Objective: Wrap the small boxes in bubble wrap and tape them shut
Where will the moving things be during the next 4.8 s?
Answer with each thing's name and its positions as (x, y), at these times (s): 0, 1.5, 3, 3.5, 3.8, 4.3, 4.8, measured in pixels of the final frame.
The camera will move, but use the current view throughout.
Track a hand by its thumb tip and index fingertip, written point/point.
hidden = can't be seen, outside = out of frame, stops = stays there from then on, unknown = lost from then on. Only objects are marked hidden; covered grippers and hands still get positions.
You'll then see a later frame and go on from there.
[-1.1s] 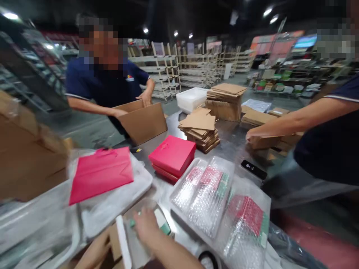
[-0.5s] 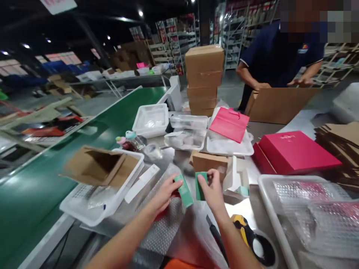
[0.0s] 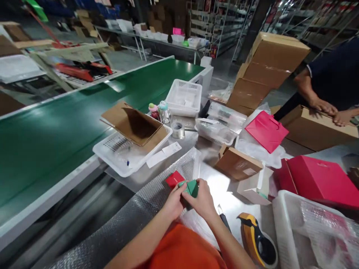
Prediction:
small green box: (183, 186) hidden hidden hidden hidden (175, 177) (168, 178)
small green box: (192, 188) hidden hidden hidden hidden (181, 176) (173, 179)
small red box: (174, 179) (174, 179) (174, 179) (174, 179) (174, 179) (174, 179) (170, 187)

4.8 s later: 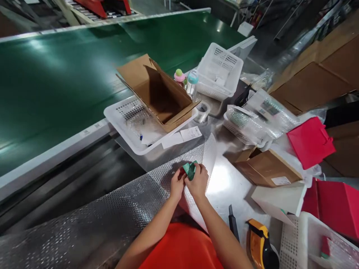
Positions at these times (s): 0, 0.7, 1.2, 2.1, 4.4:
small green box: (187, 169) (188, 171) (191, 175) (190, 174) (190, 171)
long bubble wrap sheet: (123, 213) (123, 213) (123, 213) (151, 211) (143, 201)
left hand: (187, 173)/(185, 167) (187, 170)/(185, 166) (188, 171)/(185, 168) (189, 172)/(185, 173) (187, 172)/(186, 176)
right hand: (189, 176)/(193, 164) (195, 176)/(196, 166) (222, 167)/(229, 161) (232, 156)/(230, 158) (182, 188)/(180, 179)

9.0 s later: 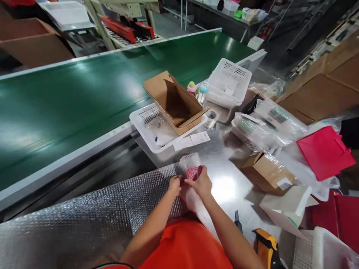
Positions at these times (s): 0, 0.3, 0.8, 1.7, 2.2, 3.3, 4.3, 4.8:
small red box: (192, 174) (182, 177) (209, 171) (212, 172) (212, 172) (212, 172) (212, 173) (208, 172)
long bubble wrap sheet: (118, 209) (110, 211) (133, 205) (152, 197) (141, 204) (133, 201) hidden hidden
bubble-wrapped bundle of boxes: (192, 176) (183, 179) (211, 175) (214, 178) (214, 178) (214, 178) (210, 176) (210, 180)
black utility knife: (238, 222) (238, 222) (245, 227) (251, 232) (221, 206) (245, 232) (250, 250) (250, 250)
left hand: (184, 172)/(182, 177) (173, 183)/(170, 184) (205, 179)/(204, 175) (190, 189)/(190, 176) (184, 185)/(186, 169) (182, 186)/(182, 168) unknown
right hand: (187, 178)/(199, 167) (173, 186)/(176, 173) (205, 179)/(216, 166) (240, 226)/(244, 222) (218, 214)/(216, 200) (239, 247)/(244, 233) (212, 180)/(214, 170) (209, 180)/(221, 170)

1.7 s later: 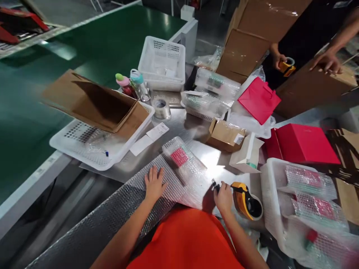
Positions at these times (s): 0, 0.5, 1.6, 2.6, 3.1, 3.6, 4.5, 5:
long bubble wrap sheet: (123, 209) (113, 222) (104, 224) hidden hidden hidden hidden hidden
black utility knife: (217, 188) (180, 182) (219, 190) (227, 200) stops
yellow tape dispenser: (247, 202) (247, 202) (247, 202) (247, 202) (247, 202) (247, 202) (215, 198) (184, 172)
left hand: (164, 181)/(161, 169) (157, 180)/(154, 164) (156, 181)/(150, 166) unknown
right hand: (217, 187)/(220, 181) (192, 189)/(188, 178) (220, 202)/(222, 190) (179, 163)/(179, 153) (178, 164)/(187, 150) unknown

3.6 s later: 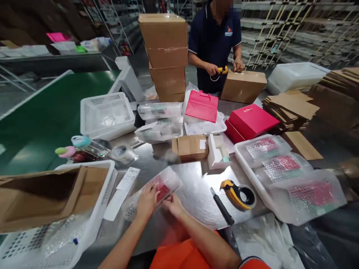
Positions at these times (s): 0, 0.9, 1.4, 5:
bubble-wrapped bundle of boxes: (156, 193) (156, 197) (154, 201) (294, 165)
yellow tape dispenser: (238, 195) (199, 211) (163, 203) (242, 192)
left hand: (155, 191)/(156, 187) (156, 204)/(161, 199) (152, 203)/(156, 192) unknown

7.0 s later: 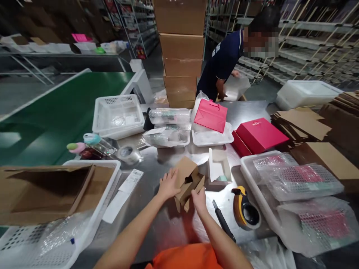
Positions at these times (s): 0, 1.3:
small brown cardboard box: (186, 183) (178, 217)
small green box: (222, 179) (226, 158)
left hand: (178, 190)/(176, 170) (160, 227)/(159, 220)
right hand: (193, 189)/(195, 184) (229, 163)/(231, 162)

